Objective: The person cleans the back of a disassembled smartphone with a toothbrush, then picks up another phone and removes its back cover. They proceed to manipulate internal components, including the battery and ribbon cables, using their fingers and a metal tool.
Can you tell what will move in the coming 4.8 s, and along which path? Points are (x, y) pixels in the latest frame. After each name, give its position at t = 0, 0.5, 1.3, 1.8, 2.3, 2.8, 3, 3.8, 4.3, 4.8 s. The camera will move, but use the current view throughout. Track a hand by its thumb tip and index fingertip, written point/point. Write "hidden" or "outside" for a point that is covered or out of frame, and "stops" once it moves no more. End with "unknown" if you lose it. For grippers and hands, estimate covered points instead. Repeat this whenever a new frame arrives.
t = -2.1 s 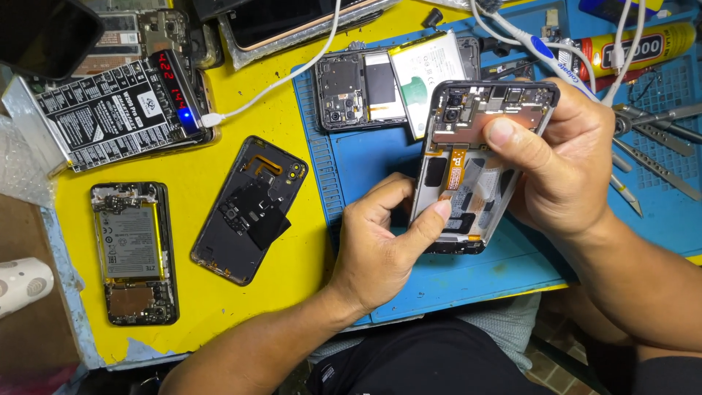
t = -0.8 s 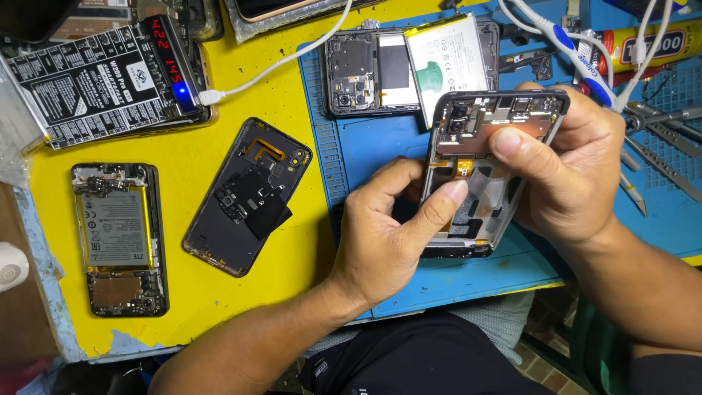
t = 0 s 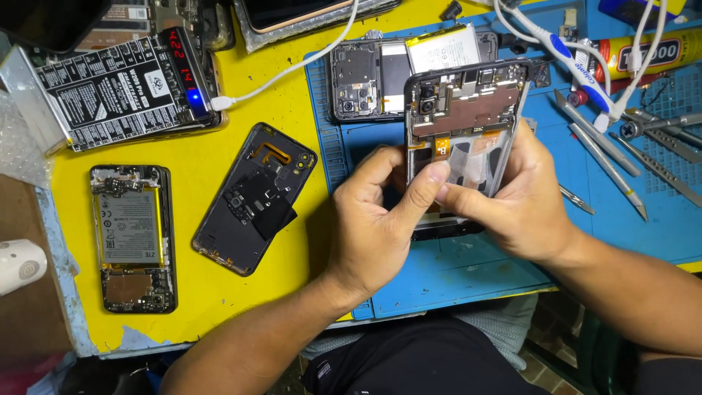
opened smartphone frame with copper shield and empty battery bay: (463, 150) (466, 152) (463, 157) (461, 161) (461, 162) (459, 168) (455, 169) (428, 144) (447, 143) (439, 169)
left hand: (436, 170)/(438, 169) (436, 171)/(437, 171) (431, 168)/(438, 168) (427, 164)/(435, 172) (426, 164)/(424, 176) (431, 169)/(428, 174) (427, 169)/(426, 175) (409, 163)/(387, 179) (424, 169)/(413, 177) (414, 167)/(429, 146)
right hand: (440, 189)/(464, 128) (436, 187)/(466, 123) (432, 192)/(464, 127) (431, 197)/(462, 135) (429, 199)/(458, 133) (430, 203)/(458, 141) (429, 208)/(449, 146) (448, 186)/(450, 174) (452, 212)/(454, 204) (479, 175)/(536, 96)

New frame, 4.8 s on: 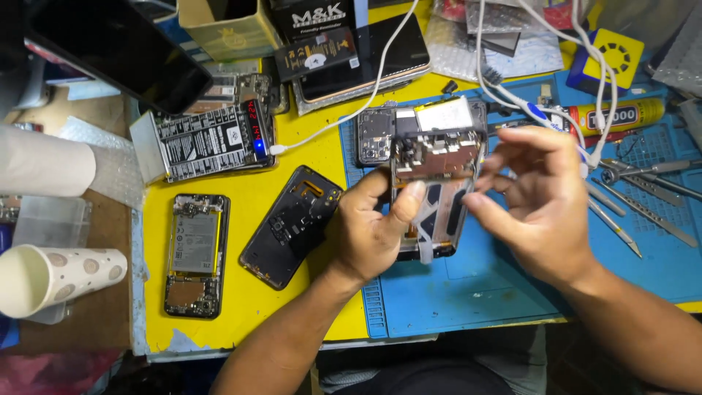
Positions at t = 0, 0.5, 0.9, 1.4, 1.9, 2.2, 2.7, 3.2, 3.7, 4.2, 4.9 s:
opened smartphone frame with copper shield and empty battery bay: (434, 194) (461, 208) (477, 185) (482, 187) (476, 190) (474, 194) (475, 196) (477, 194) (503, 173) (486, 185) (455, 206)
left hand: (415, 191)/(428, 179) (444, 205)/(421, 222) (445, 214)/(422, 166) (454, 234)/(433, 167) (432, 201)/(427, 201) (431, 199)/(424, 202) (430, 195)/(411, 163) (440, 198)/(424, 155) (442, 210)/(425, 159) (415, 195)/(425, 159) (410, 198)/(413, 169)
right hand: (469, 202)/(505, 144) (453, 216)/(453, 195) (468, 192)/(476, 167) (465, 196)/(477, 173) (464, 195)/(474, 182) (459, 202)/(471, 180) (458, 205)/(470, 186) (464, 203)/(480, 166) (492, 175)/(504, 152) (472, 190)/(486, 176) (444, 214)/(452, 180)

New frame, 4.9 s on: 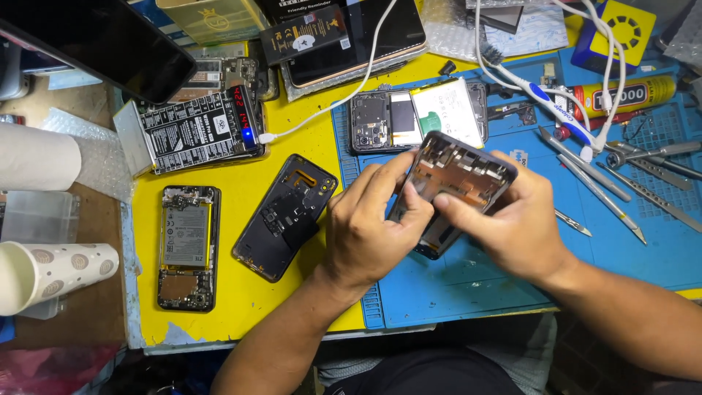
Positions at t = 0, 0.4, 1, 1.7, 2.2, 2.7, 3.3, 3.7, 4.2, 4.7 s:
opened smartphone frame with copper shield and empty battery bay: (453, 193) (470, 163) (466, 229) (466, 279) (453, 277) (444, 271) stops
metal craft knife with yellow band: (601, 199) (601, 199) (601, 199) (601, 199) (604, 184) (606, 202) (444, 258) (441, 253) (444, 253) (462, 250)
left hand: (405, 185)/(408, 155) (433, 200)/(427, 147) (443, 283)/(416, 234) (432, 320)/(431, 291) (419, 295)/(425, 286) (411, 290)/(420, 281) stops
right hand: (442, 202)/(451, 165) (468, 165)/(463, 135) (497, 219)/(491, 201) (560, 267)/(548, 267) (634, 218)/(637, 206) (591, 212)/(583, 191) (473, 283)/(439, 264) (468, 274)/(434, 257) (479, 279)/(435, 257) (499, 284)/(452, 256)

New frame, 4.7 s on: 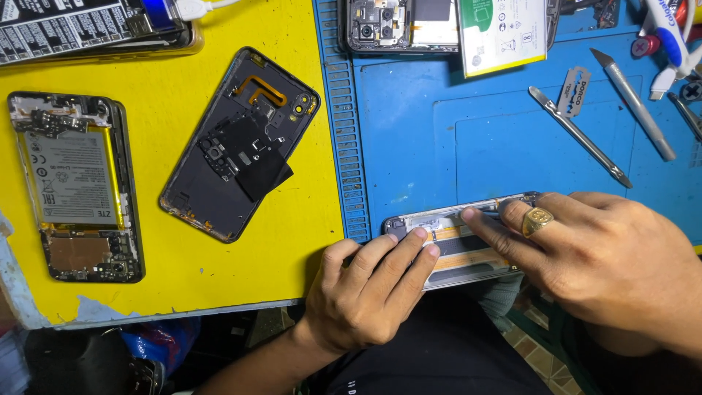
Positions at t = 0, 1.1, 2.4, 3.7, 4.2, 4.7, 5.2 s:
opened smartphone frame with copper shield and empty battery bay: (465, 241) (476, 243) (475, 242) (474, 243) (476, 246) (483, 247) (526, 286)
metal craft knife with yellow band: (494, 211) (538, 209) (540, 206) (585, 220) (539, 217) outside (617, 293)
left hand: (428, 268)/(434, 249) (441, 264)/(461, 229) (440, 268)/(460, 228) (438, 270)/(460, 229) (436, 273)/(460, 230) (444, 270)/(451, 241) (519, 366)/(505, 341)
right hand: (518, 245)/(467, 211) (546, 241)/(516, 208) (561, 257)/(521, 208) (552, 244)/(531, 200) (511, 231)/(508, 204) outside (580, 274)/(532, 268)

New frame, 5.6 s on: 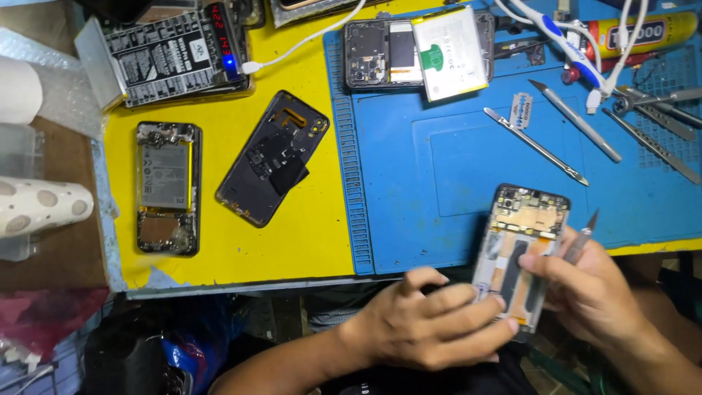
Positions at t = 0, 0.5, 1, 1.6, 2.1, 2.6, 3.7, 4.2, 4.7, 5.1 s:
opened smartphone frame with copper shield and empty battery bay: (519, 258) (466, 293) (433, 237) (425, 233) (425, 232) (426, 232) (427, 234) (426, 236) (438, 223) (461, 154)
metal craft knife with yellow band: (575, 248) (471, 244) (498, 220) (461, 221) (464, 225) (510, 225) (510, 226) (510, 188) (565, 90) (566, 94)
left hand: (495, 344)/(506, 320) (440, 295)/(452, 285) (411, 253)/(417, 243) (413, 248)/(417, 240) (413, 247)/(416, 237) (413, 250)/(418, 237) (408, 250)/(419, 238) (411, 250)/(415, 240) (414, 235)/(427, 226) (447, 136)/(470, 141)
right hand: (523, 260)/(521, 245) (451, 281)/(452, 279) (523, 232)/(479, 187) (480, 239)/(445, 215) (487, 244)/(450, 220) (538, 254)/(494, 211) (518, 241)/(505, 206) (503, 195)/(505, 181) (590, 74)/(599, 74) (465, 120)/(429, 128)

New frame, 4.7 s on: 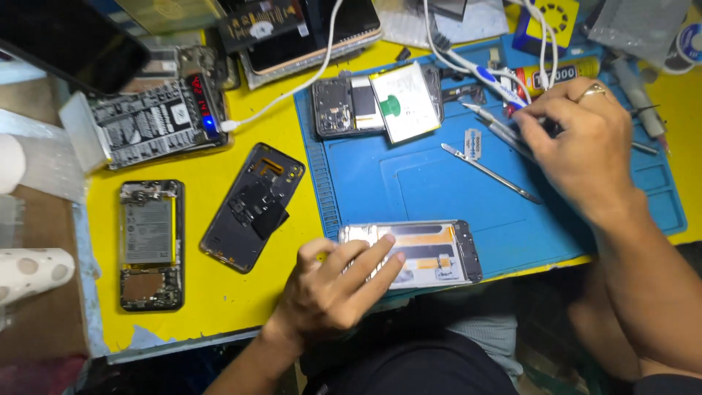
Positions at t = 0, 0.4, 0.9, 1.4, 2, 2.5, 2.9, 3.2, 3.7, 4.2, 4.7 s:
opened smartphone frame with copper shield and empty battery bay: (409, 255) (418, 193) (408, 152) (393, 167) (394, 174) (410, 184) (438, 156) (384, 135) (247, 67) (273, 74) (338, 109)
left hand: (389, 268)/(399, 258) (405, 180)/(423, 183) (395, 154)/(398, 133) (389, 158)/(391, 155) (388, 160)/(391, 165) (327, 131)/(351, 136) (408, 170)/(419, 152) (353, 142)/(367, 146) (224, 90)/(233, 67) (250, 96)/(265, 85) (312, 121)/(328, 137)
right hand: (522, 113)/(528, 113) (417, 165)/(390, 172) (421, 126)/(402, 120) (410, 148)/(393, 137) (411, 155)/(392, 143) (426, 153)/(412, 154) (449, 120)/(438, 118) (479, 83)/(475, 96) outside (541, 19)/(537, 57) (478, 66)/(485, 103)

